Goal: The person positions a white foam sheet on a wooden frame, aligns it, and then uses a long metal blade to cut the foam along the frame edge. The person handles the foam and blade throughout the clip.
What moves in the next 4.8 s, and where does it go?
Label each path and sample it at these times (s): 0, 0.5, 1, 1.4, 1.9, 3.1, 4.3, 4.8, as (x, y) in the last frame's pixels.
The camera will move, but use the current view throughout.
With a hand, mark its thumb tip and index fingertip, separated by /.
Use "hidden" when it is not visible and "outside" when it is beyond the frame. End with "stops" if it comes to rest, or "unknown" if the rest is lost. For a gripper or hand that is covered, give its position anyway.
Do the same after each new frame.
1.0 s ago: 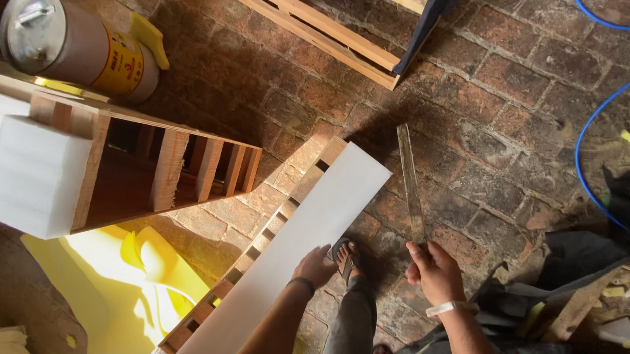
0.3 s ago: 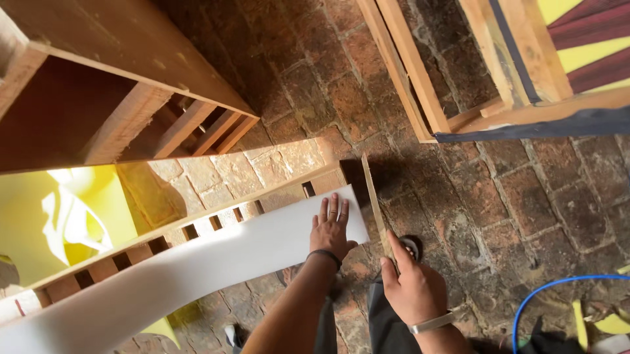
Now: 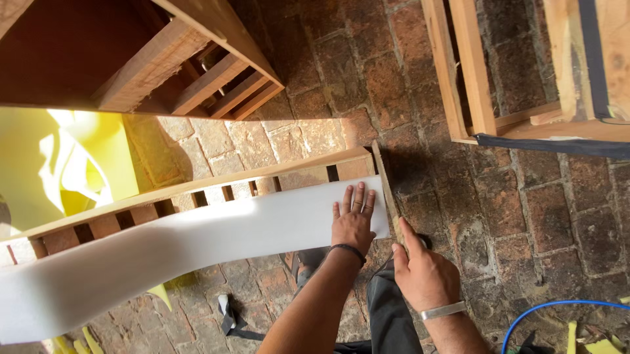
long metal blade: (387, 195) (387, 191) (389, 185) (386, 187) (389, 188) (397, 187) (386, 177) (387, 204)
left hand: (372, 235)/(370, 190) (369, 228)/(373, 188) (371, 224)/(377, 186) (370, 222)/(376, 181) (378, 221)/(375, 174) (376, 218)/(376, 170) (371, 219)/(374, 174) (371, 223)/(373, 175)
right hand: (396, 249)/(405, 220) (397, 236)/(402, 209) (402, 217)/(403, 200) (395, 244)/(405, 214) (396, 247)/(404, 237) (401, 271)/(413, 242) (388, 204)/(391, 178) (390, 240)/(394, 214)

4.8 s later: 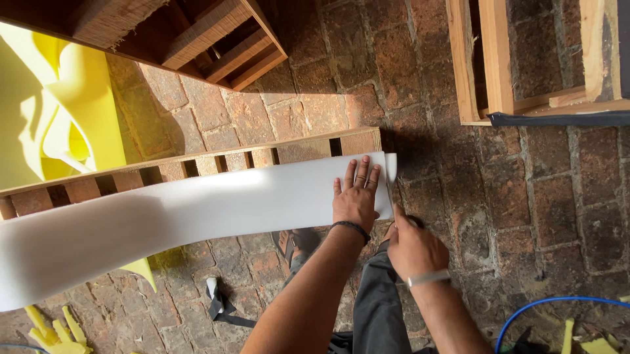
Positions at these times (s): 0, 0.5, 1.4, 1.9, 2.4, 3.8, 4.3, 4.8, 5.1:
long metal blade: (390, 192) (386, 196) (382, 192) (375, 190) (383, 191) (405, 222) (414, 238) (389, 299) (190, 322)
small white foam offcut strip: (392, 169) (392, 169) (380, 161) (380, 161) (383, 161) (379, 158) (273, 258) outside outside
left hand: (372, 212)/(375, 163) (381, 180)/(374, 167) (384, 157)/(377, 159) (385, 155)/(377, 158) (384, 151)/(377, 154) (368, 152)/(363, 158) (262, 250)/(258, 230) outside outside
right hand: (392, 229)/(397, 203) (391, 238)/(397, 211) (385, 228)/(392, 201) (374, 230)/(378, 207) (384, 218)/(387, 198) (399, 261)/(416, 241) (424, 329)/(423, 326) outside outside

